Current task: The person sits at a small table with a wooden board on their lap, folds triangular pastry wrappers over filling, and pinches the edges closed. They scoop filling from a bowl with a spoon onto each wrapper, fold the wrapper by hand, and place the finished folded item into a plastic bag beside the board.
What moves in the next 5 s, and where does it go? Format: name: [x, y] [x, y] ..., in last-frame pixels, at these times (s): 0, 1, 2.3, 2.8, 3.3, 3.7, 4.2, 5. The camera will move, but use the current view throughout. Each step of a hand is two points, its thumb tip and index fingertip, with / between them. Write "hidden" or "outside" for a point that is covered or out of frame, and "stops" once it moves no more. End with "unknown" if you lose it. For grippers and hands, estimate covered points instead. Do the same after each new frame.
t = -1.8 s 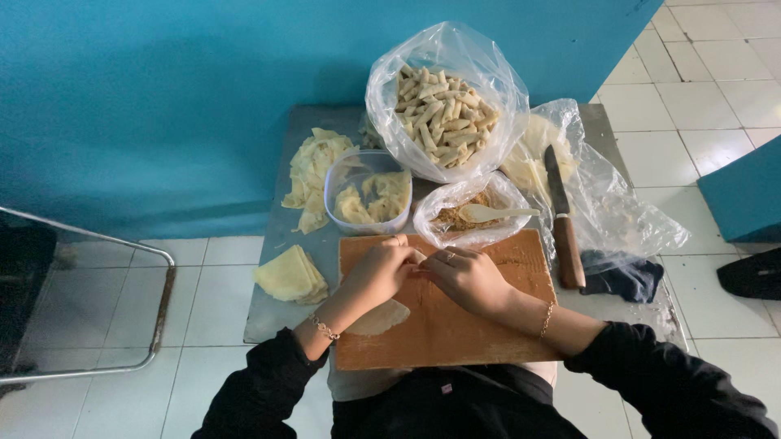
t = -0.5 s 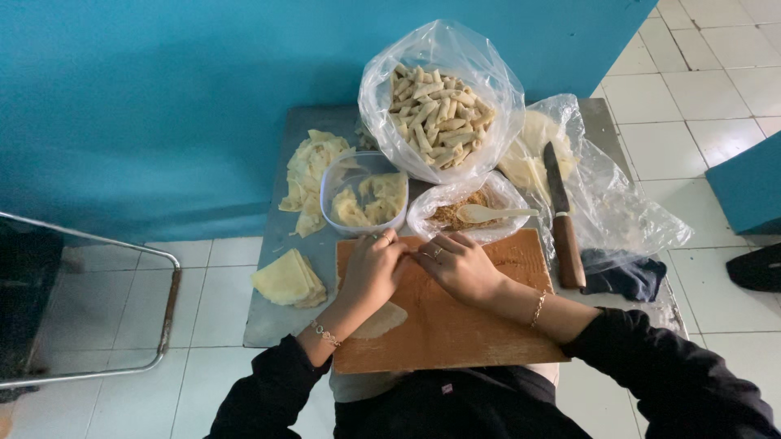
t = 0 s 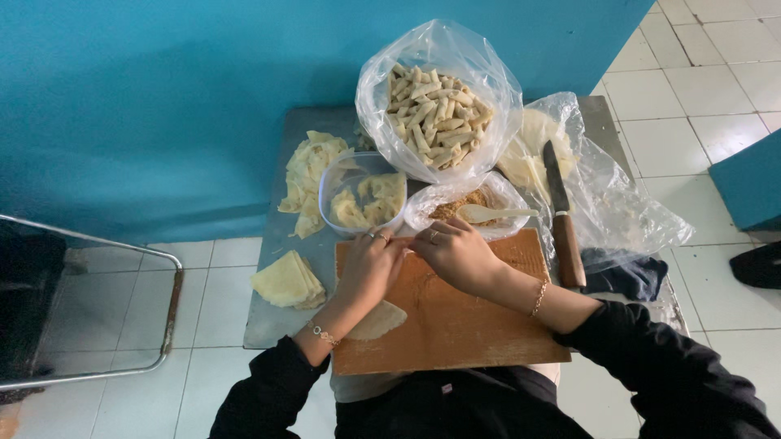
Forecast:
small rolled pastry: [404, 237] [454, 142] hidden hidden hidden hidden hidden hidden
triangular pastry wrapper: [377, 320] [377, 320] [446, 295] [447, 298] stops
pale plastic spoon: [489, 213] [489, 213] [500, 196] [500, 206] [492, 254] [471, 286] [473, 281] [495, 218]
left hand: [401, 252]/[401, 245] [364, 329]/[350, 322] [432, 293]/[425, 280] [427, 299]/[422, 287] [421, 305]/[416, 288] [420, 307]/[414, 287] [421, 307]/[416, 288] [439, 322]/[432, 296]
right hand: [429, 257]/[414, 244] [452, 152]/[449, 136] [515, 201]/[510, 190] [519, 200]/[515, 196] [522, 250]/[517, 245] [500, 285]/[492, 278] [499, 280]/[491, 270] [477, 312]/[484, 294]

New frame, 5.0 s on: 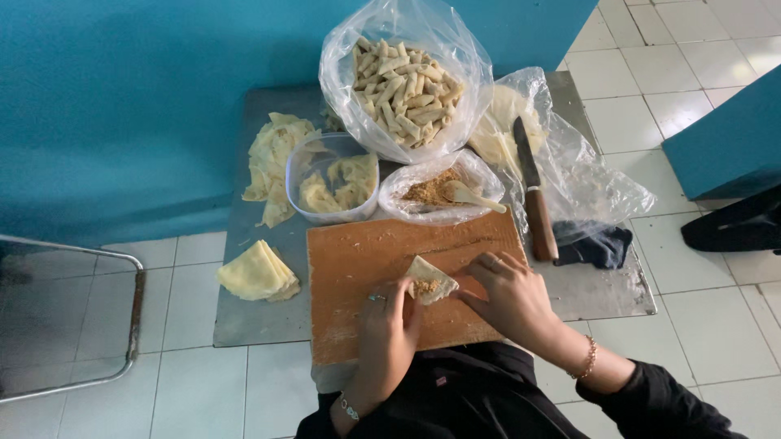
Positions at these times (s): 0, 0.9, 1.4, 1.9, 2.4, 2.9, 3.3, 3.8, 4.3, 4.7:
triangular pastry wrapper: [428, 282] [422, 276] [422, 270] [419, 273] [422, 269] stops
left hand: [418, 305]/[410, 278] [413, 306]/[427, 277] [412, 288]/[417, 265] [420, 280]/[423, 263] [401, 293]/[418, 274] [405, 291]/[419, 277] [414, 276]/[420, 274] [414, 280]/[413, 273] [406, 283]/[414, 275] [404, 277]/[412, 266]
right hand: [455, 292]/[461, 274] [441, 298]/[436, 267] [432, 289]/[430, 260] [426, 278]/[421, 253] [438, 290]/[430, 277] [431, 295]/[428, 282] [430, 280]/[426, 274] [432, 289]/[425, 279] [434, 286]/[423, 270] [437, 282]/[422, 265]

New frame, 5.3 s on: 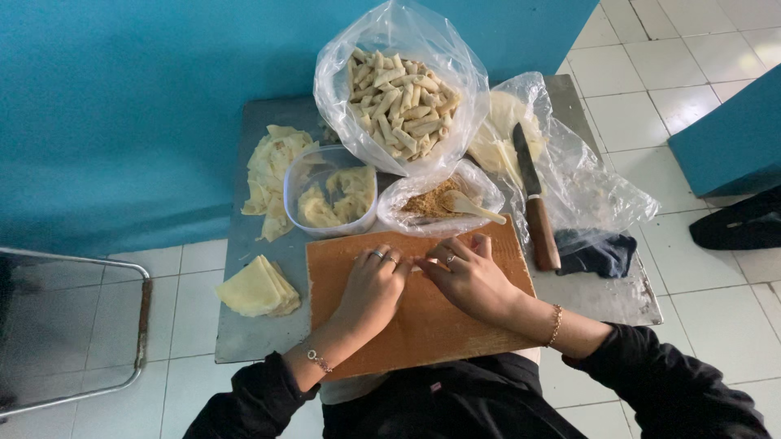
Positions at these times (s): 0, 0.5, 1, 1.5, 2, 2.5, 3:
triangular pastry wrapper: [415, 267] [412, 246] [444, 168] hidden hidden hidden hidden
left hand: [398, 277]/[408, 259] [369, 292]/[373, 264] [336, 321]/[338, 301] [324, 333]/[314, 291] [296, 321]/[295, 297] [267, 300]/[241, 291] [260, 289]/[253, 267]
right hand: [439, 278]/[419, 258] [427, 250]/[423, 235] [435, 176]/[434, 167] [454, 269]/[450, 246] [466, 254]/[463, 241] [455, 267]/[449, 257] [479, 235]/[474, 228]

